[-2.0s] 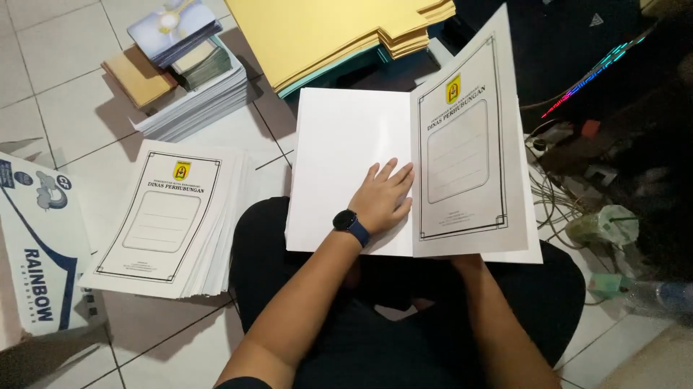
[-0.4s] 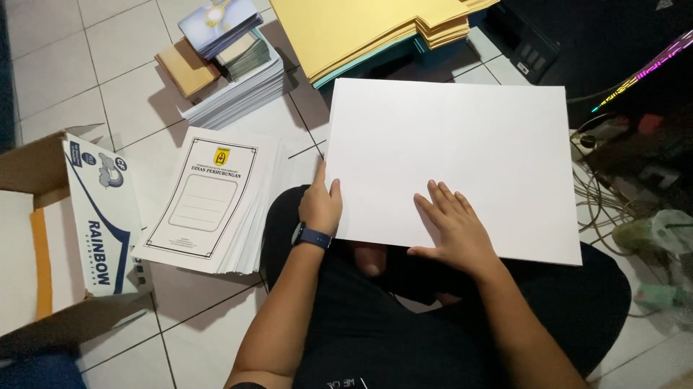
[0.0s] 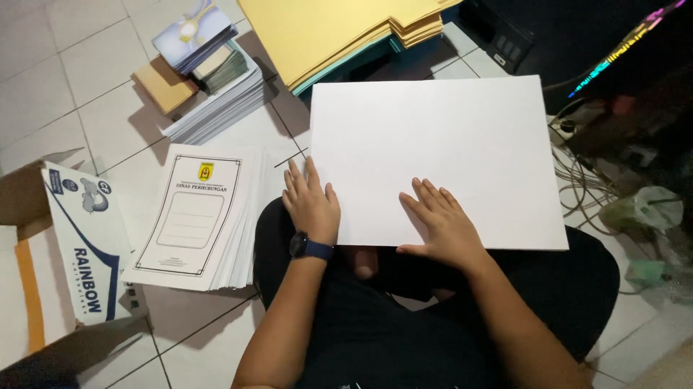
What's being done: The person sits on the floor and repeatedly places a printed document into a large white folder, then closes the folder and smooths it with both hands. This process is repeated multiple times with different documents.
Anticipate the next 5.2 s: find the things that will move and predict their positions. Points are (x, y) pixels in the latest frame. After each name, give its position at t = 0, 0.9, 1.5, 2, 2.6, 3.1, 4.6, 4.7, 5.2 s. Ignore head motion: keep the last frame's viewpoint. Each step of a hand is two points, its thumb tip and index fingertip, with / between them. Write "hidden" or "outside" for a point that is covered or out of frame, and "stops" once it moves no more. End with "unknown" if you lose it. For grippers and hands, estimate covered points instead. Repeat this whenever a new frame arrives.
left hand: (332, 187)/(316, 160) (403, 173)/(405, 151) (425, 182)/(406, 151) (442, 101)/(428, 82) (443, 169)/(439, 145) (435, 223)/(425, 191) (438, 124)/(422, 103) (436, 114)/(420, 94) (440, 205)/(432, 176)
right hand: (395, 253)/(400, 196) (408, 113)/(415, 93) (469, 175)/(494, 149) (483, 174)/(506, 150) (484, 176)/(508, 151) (435, 202)/(440, 171) (516, 156)/(526, 132) (516, 156)/(526, 132) (510, 155)/(528, 131)

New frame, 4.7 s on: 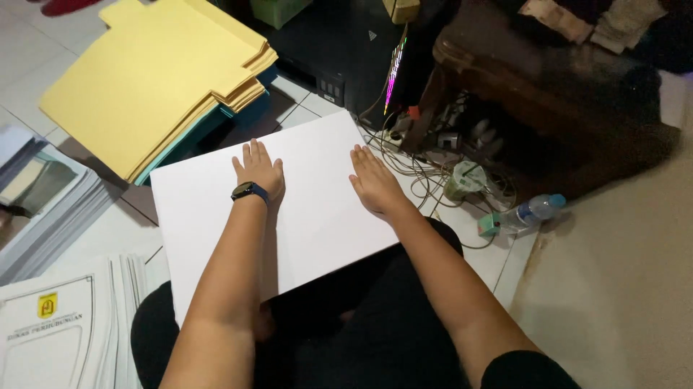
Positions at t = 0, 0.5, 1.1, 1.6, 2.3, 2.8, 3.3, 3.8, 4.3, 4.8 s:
left hand: (279, 159)/(261, 146) (304, 239)/(291, 215) (300, 240)/(289, 216) (300, 232)/(284, 210) (275, 145)/(263, 134) (302, 242)/(288, 217) (304, 249)/(289, 222) (299, 246)/(287, 223) (293, 170)/(278, 152) (291, 180)/(279, 161)
right hand: (351, 175)/(353, 152) (348, 175)/(356, 151) (268, 162)/(269, 139) (338, 157)/(355, 136) (338, 156)/(357, 135) (336, 159)/(353, 136) (260, 176)/(253, 154) (330, 155)/(341, 134) stops

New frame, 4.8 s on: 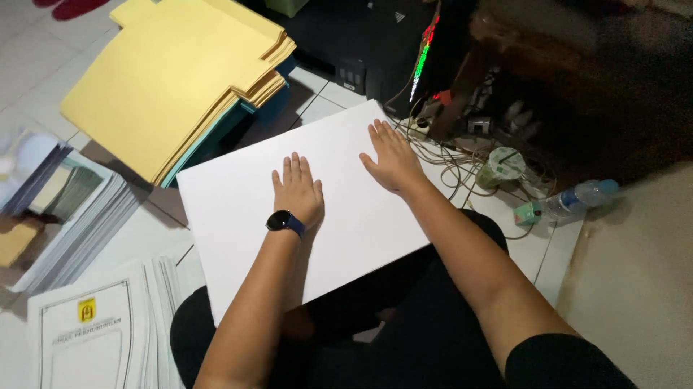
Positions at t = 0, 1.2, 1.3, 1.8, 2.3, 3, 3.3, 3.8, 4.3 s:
white printed folder with yellow logo: (87, 340) (92, 365) (91, 362) outside (293, 165) (364, 180) stops
left hand: (319, 180)/(304, 160) outside outside outside (226, 266)/(230, 265) (336, 248)/(312, 205) stops
right hand: (360, 156)/(372, 129) outside outside (121, 384)/(118, 332) (376, 195)/(372, 169) (423, 187)/(416, 159) stops

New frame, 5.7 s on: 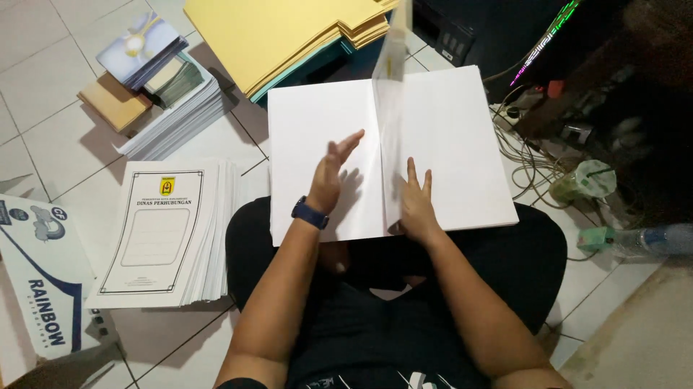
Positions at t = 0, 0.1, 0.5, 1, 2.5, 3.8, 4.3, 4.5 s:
left hand: (332, 151)/(362, 137) (265, 151)/(320, 113) (379, 136)/(377, 111) (361, 141)/(363, 121) (387, 88)/(376, 73) (393, 217)/(387, 187) (393, 218)/(387, 186) (400, 202)/(387, 167)
right hand: (387, 185)/(388, 163) (378, 190)/(381, 165) (381, 193)/(381, 163) (369, 129)/(372, 106) (426, 153)/(435, 131) (358, 113)/(361, 92) (449, 128)/(471, 108) (452, 143)/(475, 120)

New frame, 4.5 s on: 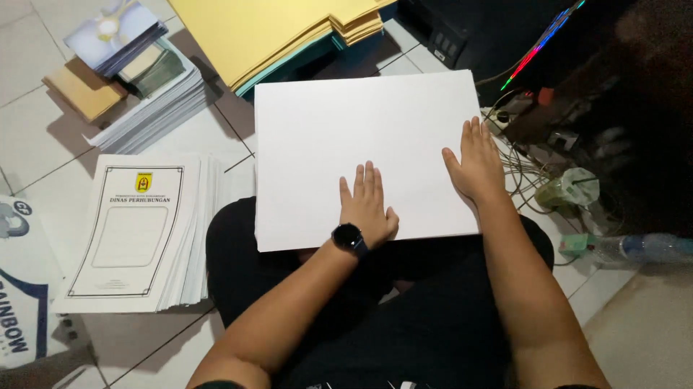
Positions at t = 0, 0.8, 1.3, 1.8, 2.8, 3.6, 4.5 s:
left hand: (389, 210)/(377, 173) (380, 100)/(369, 76) (373, 210)/(368, 179) (369, 210)/(358, 178) (383, 175)/(379, 147) (398, 218)/(397, 189) (150, 257)/(132, 248)
right hand: (444, 150)/(467, 127) (448, 146)/(471, 118) (441, 148)/(466, 123) (350, 131)/(351, 109) (426, 152)/(446, 127) (426, 153)/(445, 128) (210, 284)/(208, 243)

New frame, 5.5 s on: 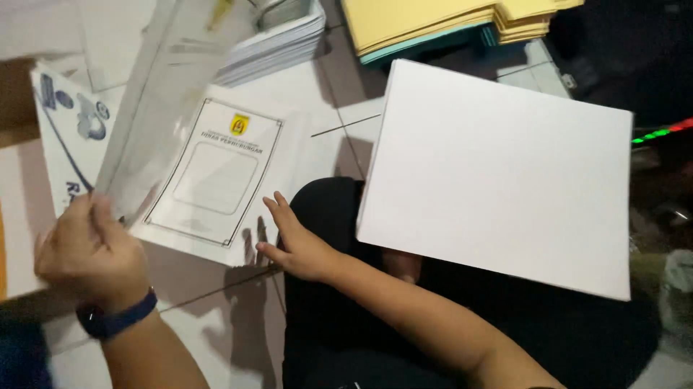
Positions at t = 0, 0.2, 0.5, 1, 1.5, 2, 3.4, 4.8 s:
white printed folder with yellow logo: (162, 92) (248, 64) (577, 137) (574, 185) (571, 186) (562, 185) (559, 191) (561, 194)
left hand: (104, 194)/(100, 195) (195, 201)/(197, 207) (468, 184)/(476, 204) (505, 213)/(506, 190) (498, 213)/(502, 187) stops
right hand: (264, 247)/(269, 200) (380, 190)/(400, 143) (608, 228)/(638, 192) (627, 247)/(645, 222) (626, 245)/(637, 221) (614, 255)/(627, 223) (615, 255)/(623, 226) (626, 256)/(637, 227)

